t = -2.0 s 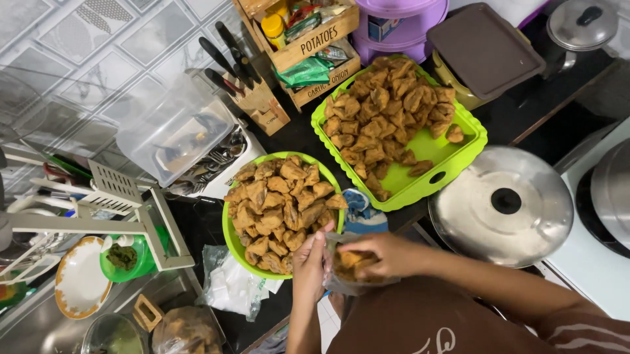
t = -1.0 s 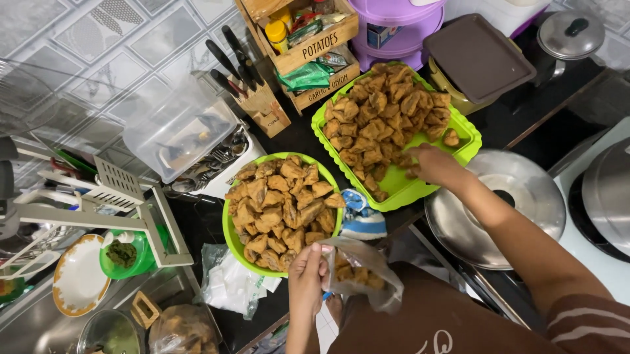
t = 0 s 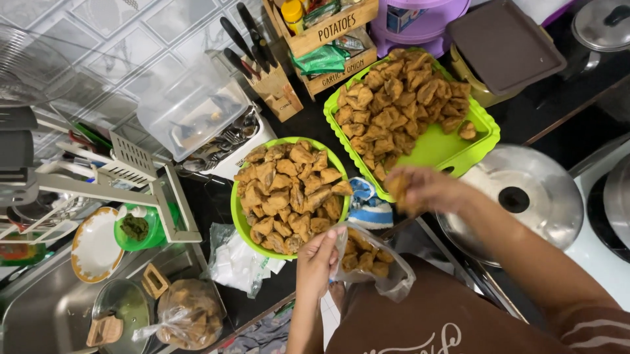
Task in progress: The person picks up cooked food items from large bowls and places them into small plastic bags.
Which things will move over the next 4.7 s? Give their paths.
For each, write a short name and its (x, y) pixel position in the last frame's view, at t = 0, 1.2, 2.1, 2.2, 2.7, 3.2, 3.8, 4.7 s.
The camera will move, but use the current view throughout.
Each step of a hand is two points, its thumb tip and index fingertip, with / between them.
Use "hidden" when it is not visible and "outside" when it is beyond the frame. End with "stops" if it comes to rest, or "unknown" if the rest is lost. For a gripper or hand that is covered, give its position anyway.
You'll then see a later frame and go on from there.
handful of fried tofu pieces: (402, 143) (402, 143) (396, 143) (398, 144) (405, 175) (357, 247) hidden hidden
right hand: (405, 204)/(388, 185) (376, 155)/(406, 132) (388, 149)/(403, 133) (389, 148)/(401, 132) (421, 180)/(388, 173) (364, 269)/(346, 226) (406, 173)/(379, 155) (396, 174)/(381, 159)

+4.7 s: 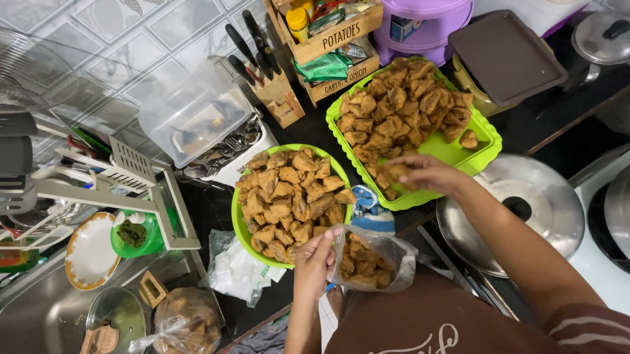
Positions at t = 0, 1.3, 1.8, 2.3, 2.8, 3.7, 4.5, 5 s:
handful of fried tofu pieces: (389, 191) (389, 191) (379, 177) (378, 178) (400, 169) (346, 260) hidden hidden
right hand: (401, 183)/(386, 167) (391, 198)/(364, 164) (390, 196)/(376, 158) (388, 194)/(371, 172) (401, 175)/(395, 155) (359, 276)/(333, 255) (438, 113)/(407, 87) (450, 104)/(426, 83)

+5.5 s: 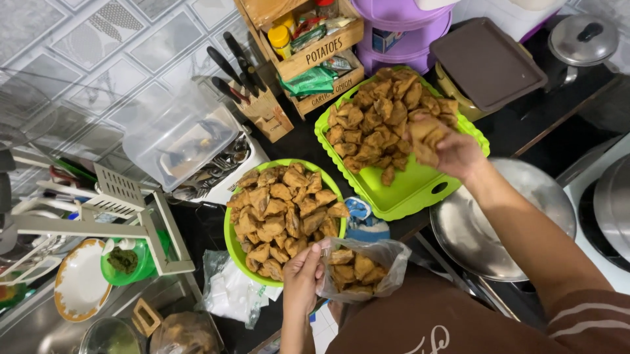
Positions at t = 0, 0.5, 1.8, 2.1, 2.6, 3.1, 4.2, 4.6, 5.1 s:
clear plastic bag of fried tofu: (360, 270) (359, 277) (360, 274) (359, 275) (352, 284) (316, 334) (229, 353) (234, 352) outside
handful of fried tofu pieces: (426, 139) (356, 265) hidden hidden hidden hidden hidden hidden hidden
left hand: (316, 247)/(329, 239) (318, 249)/(330, 239) (314, 249)/(325, 239) (314, 248)/(325, 243) (313, 258)/(325, 254) (274, 318)/(269, 335) (208, 344)/(208, 336) (233, 335)/(219, 297) (232, 324)/(226, 326)
right hand: (439, 148)/(419, 122) (368, 278)/(337, 267) (393, 177)/(398, 161) (386, 190)/(388, 174) (349, 306)/(328, 268) (373, 319)/(375, 342) (236, 314)/(225, 314) (216, 317)/(210, 320) (214, 334)/(208, 334)

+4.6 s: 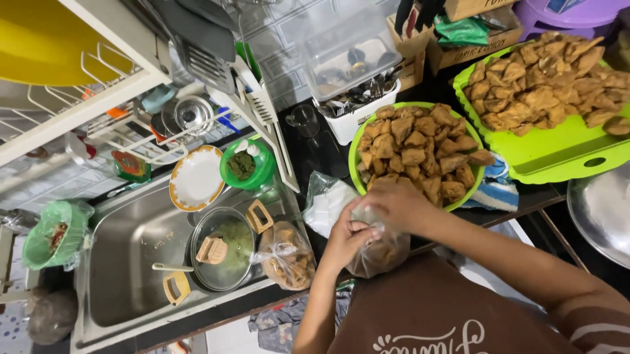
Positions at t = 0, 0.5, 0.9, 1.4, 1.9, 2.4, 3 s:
left hand: (378, 231)/(361, 199) (374, 223)/(368, 224) (369, 224)/(361, 223) (372, 230)/(370, 233) (362, 227)/(366, 231) (359, 226)/(356, 225) (351, 229)/(349, 230)
right hand: (370, 208)/(364, 209) (367, 222)/(363, 220) (374, 229)/(368, 223) (377, 215)/(366, 214) (364, 217)/(360, 214) (367, 236)/(366, 230) (375, 241)/(375, 243)

